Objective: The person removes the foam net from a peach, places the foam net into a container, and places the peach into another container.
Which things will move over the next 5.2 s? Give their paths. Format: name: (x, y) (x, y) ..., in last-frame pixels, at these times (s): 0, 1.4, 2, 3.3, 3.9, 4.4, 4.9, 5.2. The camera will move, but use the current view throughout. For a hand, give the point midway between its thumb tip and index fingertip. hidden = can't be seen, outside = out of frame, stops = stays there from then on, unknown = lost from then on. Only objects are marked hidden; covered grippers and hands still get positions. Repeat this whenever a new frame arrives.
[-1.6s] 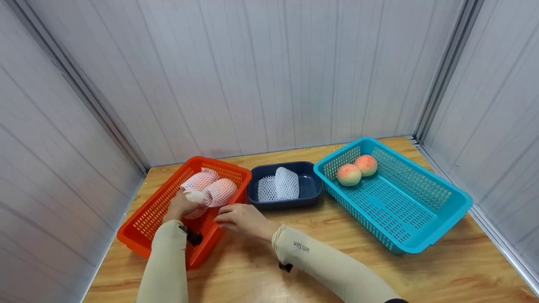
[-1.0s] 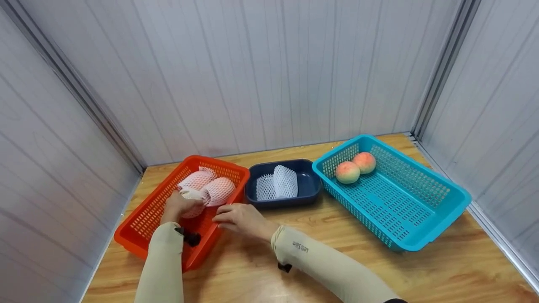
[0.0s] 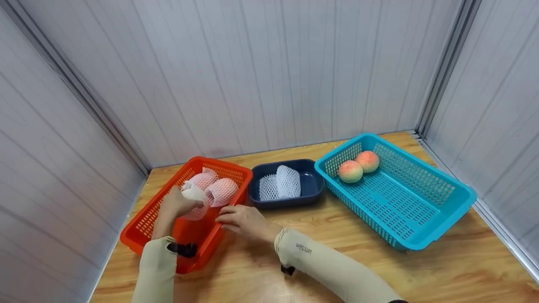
yellow-pink peach: (195, 205) (235, 203) (265, 210) (291, 227) (297, 221) (296, 218) (315, 214) (315, 214)
white foam net: (195, 204) (238, 204) (267, 209) (288, 225) (293, 220) (292, 217) (315, 210) (315, 210)
left hand: (190, 196) (236, 200) (264, 209) (284, 221) (288, 219) (286, 214) (285, 215) (285, 220)
right hand: (215, 222) (282, 226) (306, 216) (318, 223) (318, 229) (317, 234) stops

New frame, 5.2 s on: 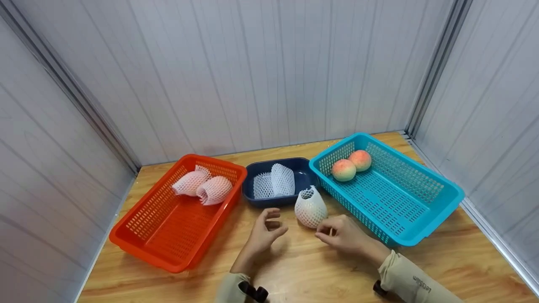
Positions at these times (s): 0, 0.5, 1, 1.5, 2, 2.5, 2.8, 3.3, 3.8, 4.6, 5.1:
yellow-pink peach: (311, 211) (311, 211) (312, 216) (304, 215) (297, 217) (293, 221) (294, 223) (293, 225) (294, 229) stops
white foam net: (311, 208) (311, 208) (312, 216) (304, 214) (296, 217) (293, 221) (294, 223) (294, 225) (296, 229) stops
left hand: (280, 218) (293, 214) (315, 214) (297, 217) (290, 217) (289, 218) (291, 221) (291, 223) (293, 227) stops
right hand: (314, 234) (317, 234) (317, 237) (316, 239) (315, 237) (314, 236) (314, 237) (314, 233) (310, 223) (297, 228) (296, 230)

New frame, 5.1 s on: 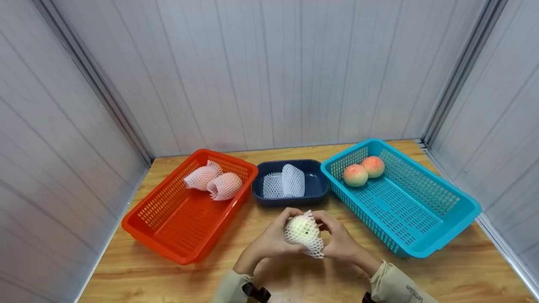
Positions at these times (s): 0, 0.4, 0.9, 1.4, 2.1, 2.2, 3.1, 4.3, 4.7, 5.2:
yellow-pink peach: (302, 231) (308, 227) (315, 228) (329, 228) (335, 228) stops
white foam net: (305, 233) (302, 229) (302, 230) (295, 228) (292, 220) (292, 219) (291, 186) (307, 175) (313, 174) (310, 179)
left hand: (302, 230) (290, 225) (286, 226) (279, 224) (277, 215) (276, 216) (281, 193) (304, 180) (313, 182) (317, 186)
right hand: (304, 232) (309, 228) (315, 227) (328, 226) (335, 227) stops

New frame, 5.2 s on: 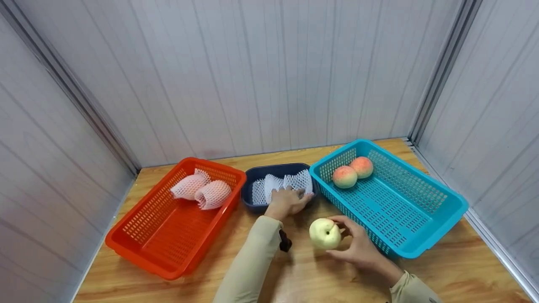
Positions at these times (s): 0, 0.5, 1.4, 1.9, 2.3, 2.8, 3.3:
yellow-pink peach: (325, 234) (325, 234) (326, 236) (342, 236) (366, 214) (381, 160) (377, 164)
left hand: (307, 190) (307, 190) (311, 191) (338, 200) (343, 202) stops
right hand: (325, 233) (325, 233) (325, 235) (340, 235) (364, 213) (380, 159) (371, 163)

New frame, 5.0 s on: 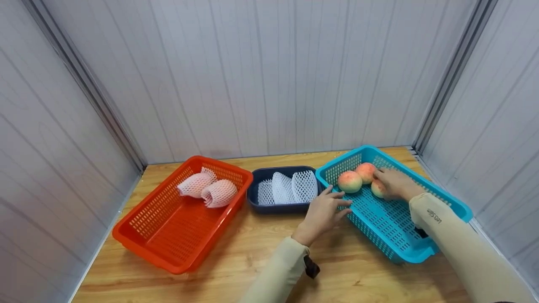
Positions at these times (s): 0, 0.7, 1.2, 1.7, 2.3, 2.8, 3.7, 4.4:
left hand: (350, 205) (349, 204) (349, 204) (345, 205) (335, 211) (295, 221) (238, 215) (206, 190)
right hand: (375, 183) (372, 183) (369, 182) (363, 183) (357, 205) (337, 221) (305, 227) (276, 222)

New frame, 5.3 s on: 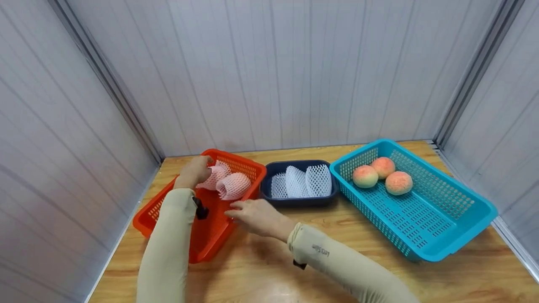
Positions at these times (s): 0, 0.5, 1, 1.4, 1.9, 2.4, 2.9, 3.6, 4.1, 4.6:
pink peach in foam net: (212, 176) (214, 175) (214, 175) (212, 177) (210, 174) (208, 164) (218, 166) (243, 190) (273, 214) (296, 225)
left hand: (209, 165) (213, 166) (216, 172) (216, 180) (211, 175) (207, 164) (216, 166) (238, 189) (268, 214) (290, 224)
right hand: (227, 216) (226, 218) (226, 218) (226, 218) (226, 218) (225, 218) (229, 219) (275, 221) (315, 213) (323, 220)

